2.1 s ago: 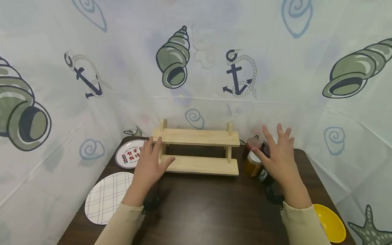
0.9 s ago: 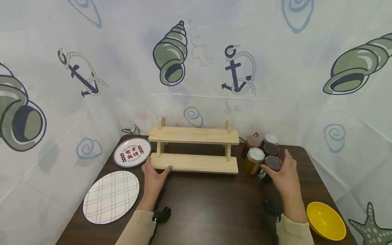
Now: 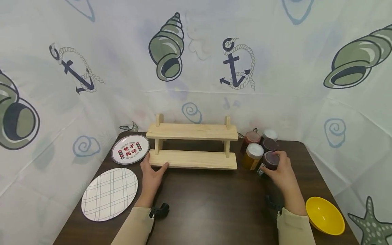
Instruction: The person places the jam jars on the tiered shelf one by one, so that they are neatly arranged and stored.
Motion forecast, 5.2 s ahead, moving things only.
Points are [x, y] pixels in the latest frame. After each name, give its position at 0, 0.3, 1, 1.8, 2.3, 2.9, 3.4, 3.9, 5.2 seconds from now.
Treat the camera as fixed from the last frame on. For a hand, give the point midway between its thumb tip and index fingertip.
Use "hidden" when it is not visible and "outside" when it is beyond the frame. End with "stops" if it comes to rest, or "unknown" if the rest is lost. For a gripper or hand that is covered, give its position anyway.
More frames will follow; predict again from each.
dark purple jam jar with white label: [268, 163] [268, 163] [269, 164] [274, 154] [250, 145] [209, 132] [188, 125] [176, 122] [171, 120]
right hand: [264, 161] [264, 161] [265, 161] [268, 151] [243, 141] [200, 127] [179, 121] [167, 117] [168, 123]

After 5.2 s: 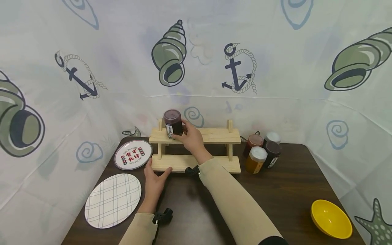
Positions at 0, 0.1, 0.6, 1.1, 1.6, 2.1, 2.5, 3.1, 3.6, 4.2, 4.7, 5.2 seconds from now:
right hand: [171, 127] [173, 127] [187, 128] [222, 134] [255, 143] [255, 149] [251, 152] [248, 156] [247, 157] [247, 157] [245, 156] [250, 151]

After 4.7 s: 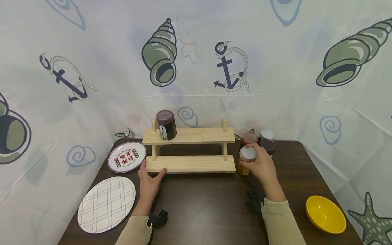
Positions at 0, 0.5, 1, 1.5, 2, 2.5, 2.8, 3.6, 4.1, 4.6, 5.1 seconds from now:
yellow jam jar with white lid: [246, 161] [250, 156] [245, 153] [231, 147] [212, 137] [204, 130] [201, 129] [198, 127] [196, 125] [194, 124] [192, 124]
right hand: [239, 154] [244, 150] [238, 146] [224, 141] [207, 132] [197, 124] [192, 123] [193, 129] [192, 128] stops

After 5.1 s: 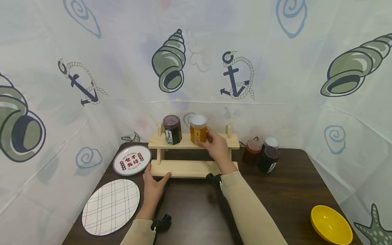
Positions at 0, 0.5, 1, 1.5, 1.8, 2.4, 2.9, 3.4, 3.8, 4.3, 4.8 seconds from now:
right hand: [195, 133] [193, 134] [204, 134] [232, 137] [255, 141] [275, 144] [269, 153] [266, 157] [263, 160] stops

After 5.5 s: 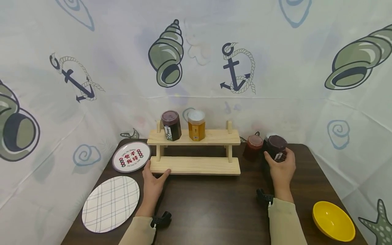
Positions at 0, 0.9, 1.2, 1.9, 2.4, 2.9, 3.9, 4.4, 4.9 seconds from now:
dark jam jar with dark lid: [274, 148] [270, 139] [264, 135] [229, 130] [225, 128] stops
right hand: [268, 150] [262, 141] [256, 135] [222, 132] [220, 131] [218, 131] [218, 132] [232, 136] [262, 139]

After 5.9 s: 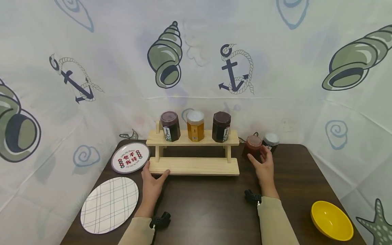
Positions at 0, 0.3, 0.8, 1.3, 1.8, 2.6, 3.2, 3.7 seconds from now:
red jam jar: [252, 147] [252, 147] [251, 148] [251, 149] [251, 150] [252, 152] [255, 150] [261, 146]

